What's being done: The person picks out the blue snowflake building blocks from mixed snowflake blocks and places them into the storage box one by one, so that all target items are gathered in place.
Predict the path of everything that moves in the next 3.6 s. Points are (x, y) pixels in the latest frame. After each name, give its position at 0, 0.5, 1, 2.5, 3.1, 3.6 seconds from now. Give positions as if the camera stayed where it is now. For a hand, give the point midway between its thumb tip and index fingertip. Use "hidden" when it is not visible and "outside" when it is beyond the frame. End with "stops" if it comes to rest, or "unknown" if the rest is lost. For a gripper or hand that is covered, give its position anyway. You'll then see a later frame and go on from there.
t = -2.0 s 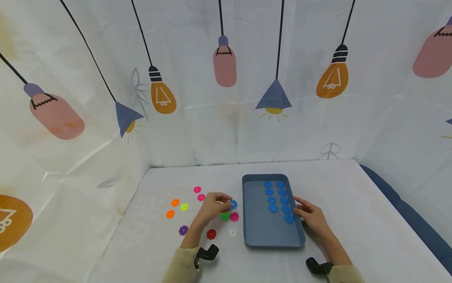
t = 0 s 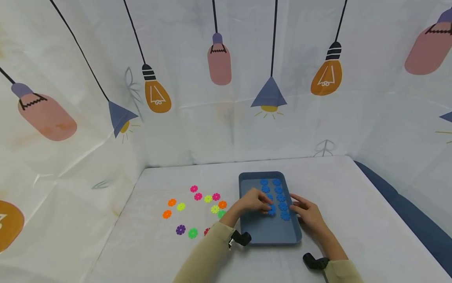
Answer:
left hand: (273, 210) (273, 213) (272, 215) (266, 202) (243, 195) (215, 190)
right hand: (293, 203) (293, 203) (293, 202) (293, 203) (296, 202) (297, 188)

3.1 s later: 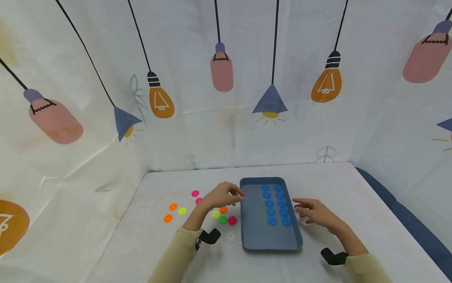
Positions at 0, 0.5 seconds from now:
left hand: (244, 200) (216, 194)
right hand: (296, 207) (298, 193)

